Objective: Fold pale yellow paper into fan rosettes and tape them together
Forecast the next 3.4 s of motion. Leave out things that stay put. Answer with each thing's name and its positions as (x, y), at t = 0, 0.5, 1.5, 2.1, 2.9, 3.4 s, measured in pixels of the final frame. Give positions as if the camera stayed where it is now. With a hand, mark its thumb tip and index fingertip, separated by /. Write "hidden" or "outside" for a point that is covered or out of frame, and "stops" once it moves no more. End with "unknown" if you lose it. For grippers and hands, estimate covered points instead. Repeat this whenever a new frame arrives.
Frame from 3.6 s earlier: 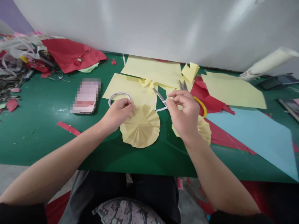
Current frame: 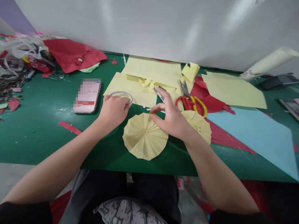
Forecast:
pale yellow paper rosette: (145, 136) (146, 134) (153, 133) (153, 131) (145, 130) (145, 131)
left hand: (130, 104)/(131, 105) (139, 114)/(140, 114) (145, 112)/(146, 111) (147, 112)/(147, 110) (141, 109)/(142, 107) (145, 115)/(142, 111)
right hand: (153, 114)/(156, 86) (156, 108)/(152, 100) (146, 117)/(145, 117) (146, 113)/(146, 115) (152, 109)/(152, 111) (151, 110)/(152, 114)

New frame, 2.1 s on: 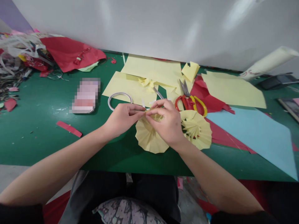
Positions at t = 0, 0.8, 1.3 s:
pale yellow paper rosette: (152, 132) (144, 131) (144, 132)
left hand: (146, 112)/(146, 110) (140, 109)/(142, 107) (145, 115)/(142, 111)
right hand: (145, 113)/(145, 115) (151, 109)/(151, 111) (151, 110)/(152, 114)

